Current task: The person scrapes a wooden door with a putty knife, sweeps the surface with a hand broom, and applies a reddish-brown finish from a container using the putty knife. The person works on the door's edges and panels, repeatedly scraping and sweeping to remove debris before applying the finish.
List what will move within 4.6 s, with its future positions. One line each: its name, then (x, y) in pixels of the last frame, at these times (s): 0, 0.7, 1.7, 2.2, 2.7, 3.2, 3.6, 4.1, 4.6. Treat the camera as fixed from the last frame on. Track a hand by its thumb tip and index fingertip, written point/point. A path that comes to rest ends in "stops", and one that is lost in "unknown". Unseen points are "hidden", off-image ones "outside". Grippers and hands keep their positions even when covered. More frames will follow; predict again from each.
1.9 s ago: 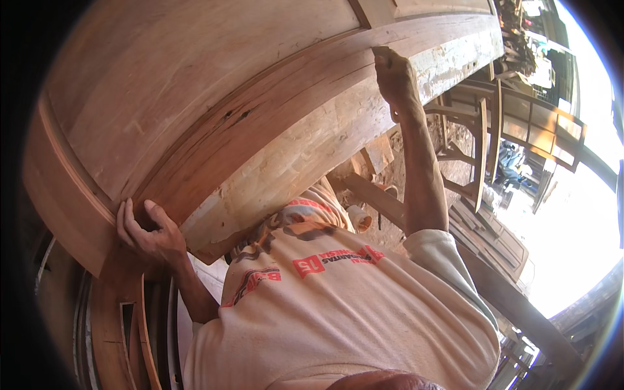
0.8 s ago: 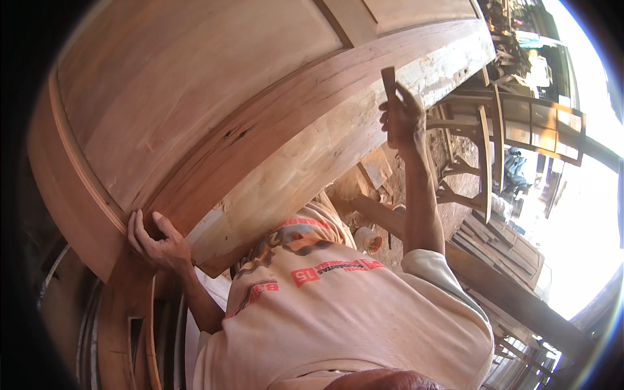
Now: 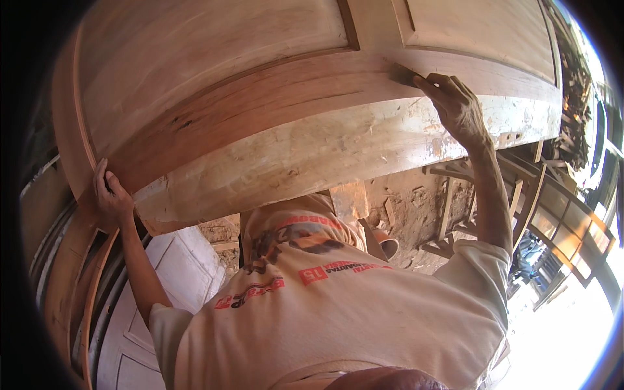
putty knife with wooden handle: (421, 84) (455, 106) (464, 93) (463, 93) (464, 93) (458, 93) (461, 98) (463, 96) (457, 94)
right hand: (429, 91)/(416, 79) (453, 116)/(452, 101) (465, 96)/(469, 79) (463, 91)/(463, 78) (461, 80)/(453, 84) (456, 85)/(455, 80) (459, 93)/(462, 84) (462, 84)/(458, 85) (454, 86)/(454, 82)

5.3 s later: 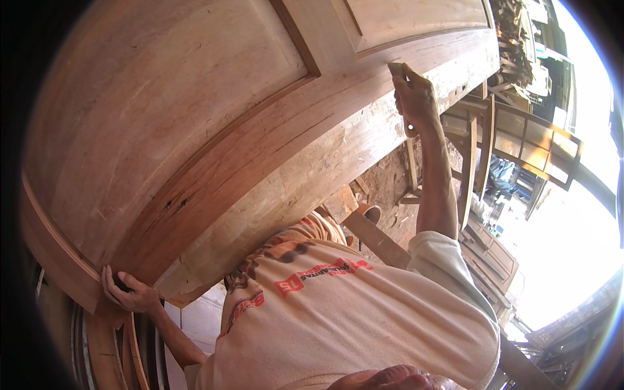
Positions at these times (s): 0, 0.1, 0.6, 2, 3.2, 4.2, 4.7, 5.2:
putty knife with wooden handle: (400, 81) (393, 83) (417, 89) (419, 85) (415, 86) (320, 137) (292, 151) (293, 186)
left hand: (117, 273)/(107, 265) (118, 273)/(107, 266) (117, 270)/(107, 264) (116, 273)/(106, 264) (114, 273)/(104, 262) (117, 264)/(107, 262) (122, 270)/(100, 271) (103, 284)/(94, 291)
right hand: (395, 77)/(393, 68) (388, 79)/(388, 69) (412, 92)/(414, 75) (411, 88)/(415, 73) (410, 95)/(413, 79) (323, 155)/(322, 133) (298, 170)/(299, 141) (289, 203)/(301, 181)

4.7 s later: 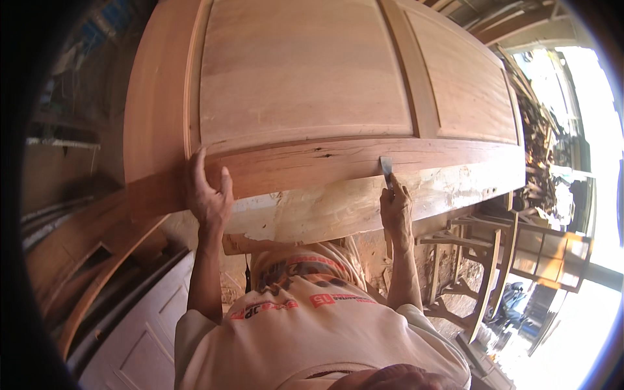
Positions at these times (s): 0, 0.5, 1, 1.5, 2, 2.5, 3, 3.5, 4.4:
putty knife with wooden handle: (388, 177) (395, 184) (332, 218) (342, 229) (224, 200) (159, 157) (140, 83) (145, 50) outside
left hand: (220, 168)/(200, 149) (167, 174)/(152, 169) (178, 172)/(154, 157) (179, 183)/(156, 158) (173, 206)/(162, 176) (127, 165)/(133, 160) (131, 223)/(132, 226) (119, 74)/(122, 76) (119, 91)/(120, 94)
right hand: (388, 190)/(394, 174) (386, 197)/(401, 181) (329, 227)/(336, 208) (340, 240)/(351, 223) (221, 214)/(231, 211) (154, 178)/(169, 172) (127, 104)/(141, 102) (130, 63)/(140, 65) outside

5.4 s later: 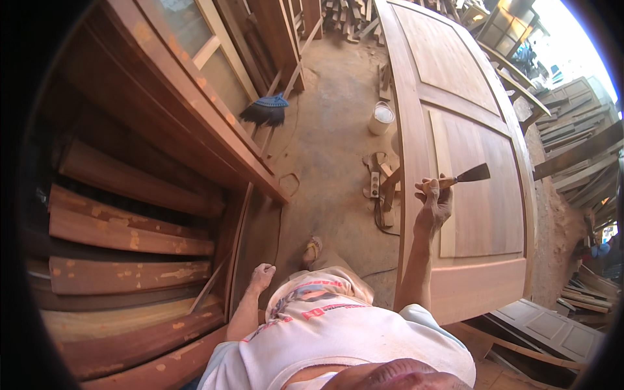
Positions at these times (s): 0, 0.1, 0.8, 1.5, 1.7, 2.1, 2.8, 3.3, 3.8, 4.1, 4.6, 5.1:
putty knife with wooden handle: (455, 179) (451, 170) (432, 119) (437, 107) (438, 108) (428, 112) (422, 155) (435, 220) (441, 293) (443, 318) (411, 265) (387, 276)
blue broom head with black bristles: (266, 108) (266, 108) (266, 108) (266, 108) (273, 110) (289, 104) (378, 104) (428, 274) (451, 344) (458, 367) (491, 343) (501, 332)
left hand: (272, 268)/(270, 268) (271, 262)/(269, 263) (284, 164)/(284, 171) (264, 123)/(265, 130) (273, 121)/(274, 124) (277, 117)/(276, 119) (341, 113)/(354, 111) (379, 305)/(382, 305) (435, 293)/(430, 288) (451, 331)/(446, 327) (401, 256)/(406, 252) (391, 261)/(395, 261)
right hand: (435, 183)/(438, 177) (433, 174)/(434, 170) (427, 122)/(428, 127) (433, 110)/(440, 121) (434, 113)/(438, 122) (427, 120)/(428, 122) (421, 172)/(418, 161) (410, 288)/(412, 283) (419, 351)/(425, 336) (432, 366)/(439, 352) (488, 370)/(488, 360) (492, 335)/(489, 327)

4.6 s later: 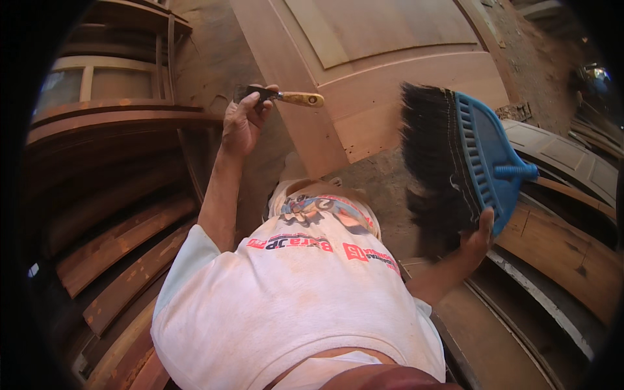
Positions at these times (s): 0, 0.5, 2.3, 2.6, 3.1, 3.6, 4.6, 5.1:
putty knife with wooden handle: (277, 96) (263, 122) (287, 132) (279, 130) (279, 127) (292, 127) (273, 141) (273, 141)
blue broom head with black bristles: (464, 161) (450, 124) (518, 69) (535, 88) (540, 90) (537, 41) (544, 34) (539, 50)
left hand: (253, 93)/(260, 86) (255, 105)/(262, 103) (288, 121)/(279, 120) (282, 126)/(274, 123) (282, 125)/(274, 124) (292, 125)/(284, 126) (273, 137)/(268, 139) (274, 136)/(268, 139)
right hand: (488, 211)/(487, 195) (459, 147)/(454, 137) (532, 71)/(529, 74) (556, 95)/(549, 90) (544, 100)/(538, 88) (524, 38)/(516, 37) (541, 46)/(533, 38) (544, 66)/(535, 57)

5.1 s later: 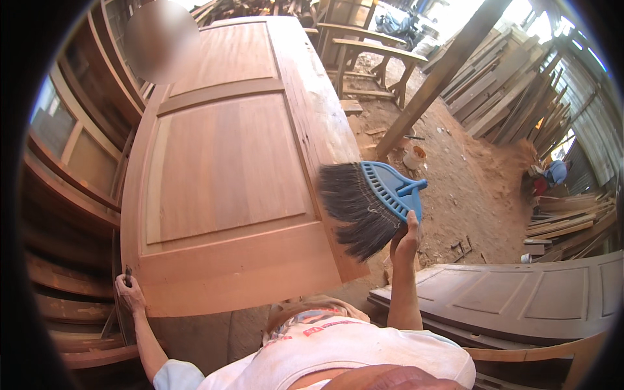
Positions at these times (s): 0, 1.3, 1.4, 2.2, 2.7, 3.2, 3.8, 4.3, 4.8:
putty knife with wooden handle: (128, 279) (185, 265) (183, 266) (181, 263) (179, 266) (181, 266) (177, 269) (174, 272) (293, 287)
blue broom head with black bristles: (375, 200) (368, 198) (386, 130) (354, 124) (392, 282) (364, 105) (364, 175) (308, 188) (266, 214)
left hand: (129, 276)/(126, 276) (183, 262)/(175, 256) (181, 265)/(173, 259) (178, 263)/(171, 258) (178, 266)/(169, 261) (178, 261)/(171, 262) (176, 263)/(170, 262) (174, 267)/(157, 264) (293, 279)/(291, 248)
right hand: (413, 212)/(405, 202) (392, 191)/(388, 184) (393, 145)/(391, 139) (361, 125)/(363, 121) (405, 254)/(388, 264) (383, 115)/(379, 105) (396, 166)/(392, 156) (298, 188)/(291, 160) (307, 291)/(291, 274)

